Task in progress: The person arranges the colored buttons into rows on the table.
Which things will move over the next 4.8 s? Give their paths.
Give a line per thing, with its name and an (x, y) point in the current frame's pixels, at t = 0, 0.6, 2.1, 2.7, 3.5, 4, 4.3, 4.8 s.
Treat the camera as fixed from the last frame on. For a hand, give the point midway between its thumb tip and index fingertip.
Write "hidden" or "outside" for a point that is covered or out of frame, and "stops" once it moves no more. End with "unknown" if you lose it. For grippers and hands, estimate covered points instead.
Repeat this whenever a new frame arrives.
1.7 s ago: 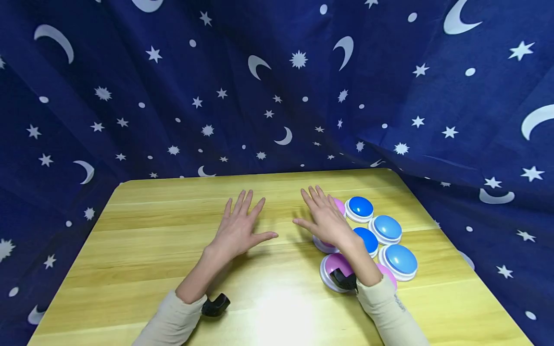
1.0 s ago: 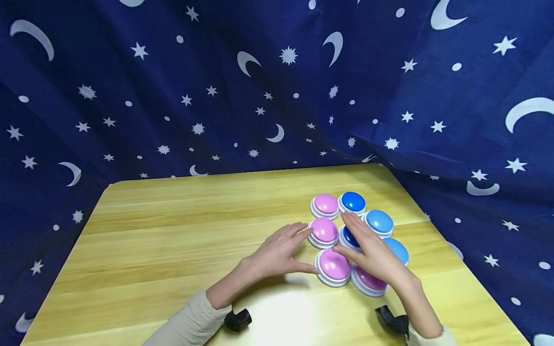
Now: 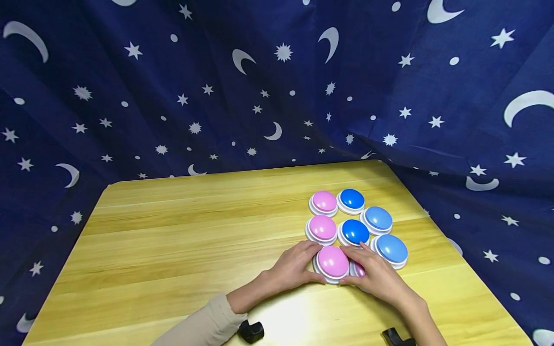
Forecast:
pink button with white base: (332, 263) (327, 255) (206, 218) (193, 221) stops
left hand: (334, 267) (329, 259) (202, 222) (188, 226) (187, 224) (227, 209) (274, 216) (318, 229)
right hand: (347, 268) (343, 260) (218, 217) (203, 220) (206, 218) (255, 205) (310, 205) (344, 228)

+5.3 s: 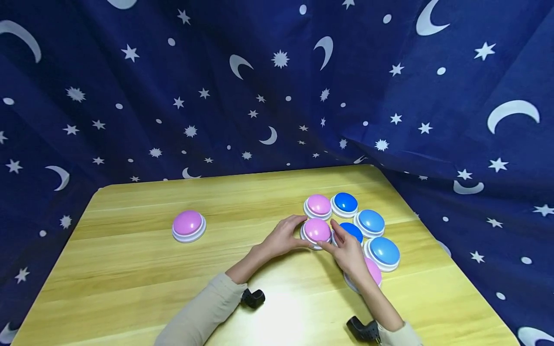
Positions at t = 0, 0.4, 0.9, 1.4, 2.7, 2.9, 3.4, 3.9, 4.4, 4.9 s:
pink button with white base: (316, 233) (315, 232) (315, 232) (306, 225) (216, 212) (216, 214) stops
left hand: (319, 234) (321, 236) (320, 236) (310, 228) (218, 216) (219, 217) (220, 218) (220, 218) (266, 206) (306, 207)
right hand: (332, 232) (330, 234) (329, 235) (320, 227) (227, 211) (227, 212) (229, 213) (231, 214) (294, 198) (329, 206)

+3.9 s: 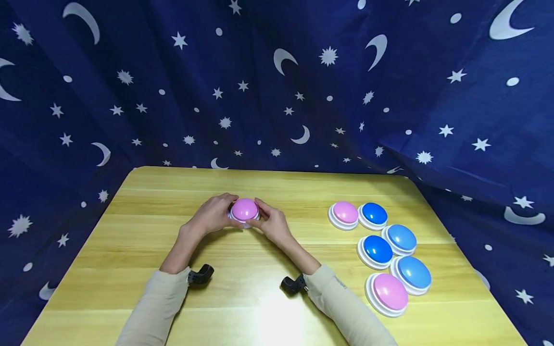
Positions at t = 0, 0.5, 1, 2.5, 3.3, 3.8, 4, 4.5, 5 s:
pink button with white base: (344, 214) (344, 214) (344, 214) (336, 207) (288, 206) (279, 209) stops
left hand: (246, 213) (294, 208) (334, 212) (339, 207) (290, 208) (280, 210) (279, 212) (278, 215) (277, 216)
right hand: (257, 211) (323, 202) (359, 214) (352, 208) (304, 206) (293, 209) stops

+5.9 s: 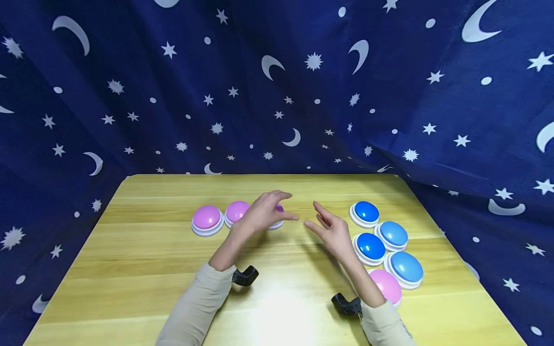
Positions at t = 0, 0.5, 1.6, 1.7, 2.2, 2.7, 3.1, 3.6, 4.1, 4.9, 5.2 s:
pink button with white base: (383, 288) (383, 288) (383, 288) (382, 288) (382, 287) (382, 286) (376, 275) (346, 246) (318, 223) (303, 214) (302, 214)
left hand: (302, 209) (360, 243) (382, 281) (382, 282) (386, 292) (387, 288) (379, 275) (348, 245) (320, 222) (306, 213) (304, 214)
right hand: (317, 214) (395, 249) (405, 290) (403, 289) (400, 294) (399, 291) (395, 280) (363, 250) (333, 224) (317, 213) (315, 214)

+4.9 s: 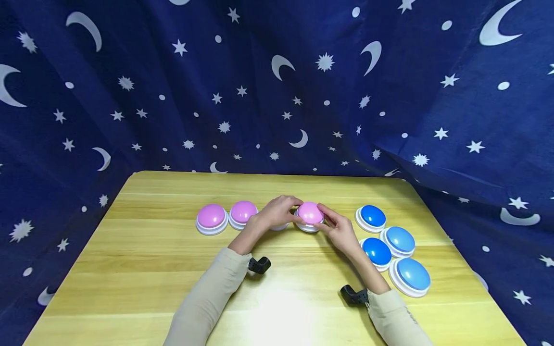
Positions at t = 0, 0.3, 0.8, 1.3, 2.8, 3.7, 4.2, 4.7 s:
left hand: (312, 215) (310, 217) (308, 217) (308, 217) (357, 233) (378, 253) (379, 258) (381, 258)
right hand: (324, 216) (321, 217) (320, 218) (319, 216) (387, 232) (403, 260) (393, 260) (392, 260)

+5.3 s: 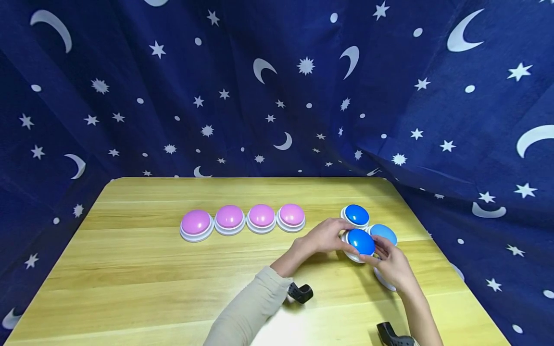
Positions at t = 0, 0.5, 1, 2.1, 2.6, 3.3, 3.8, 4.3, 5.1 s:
dark blue button with white base: (359, 244) (355, 235) (339, 232) (269, 228) (238, 233) (198, 250) (190, 255) stops
left hand: (366, 244) (361, 236) (343, 232) (271, 230) (239, 236) (198, 254) (188, 258) (185, 259) (184, 258)
right hand: (374, 248) (373, 238) (355, 234) (282, 228) (249, 233) (206, 250) (197, 255) stops

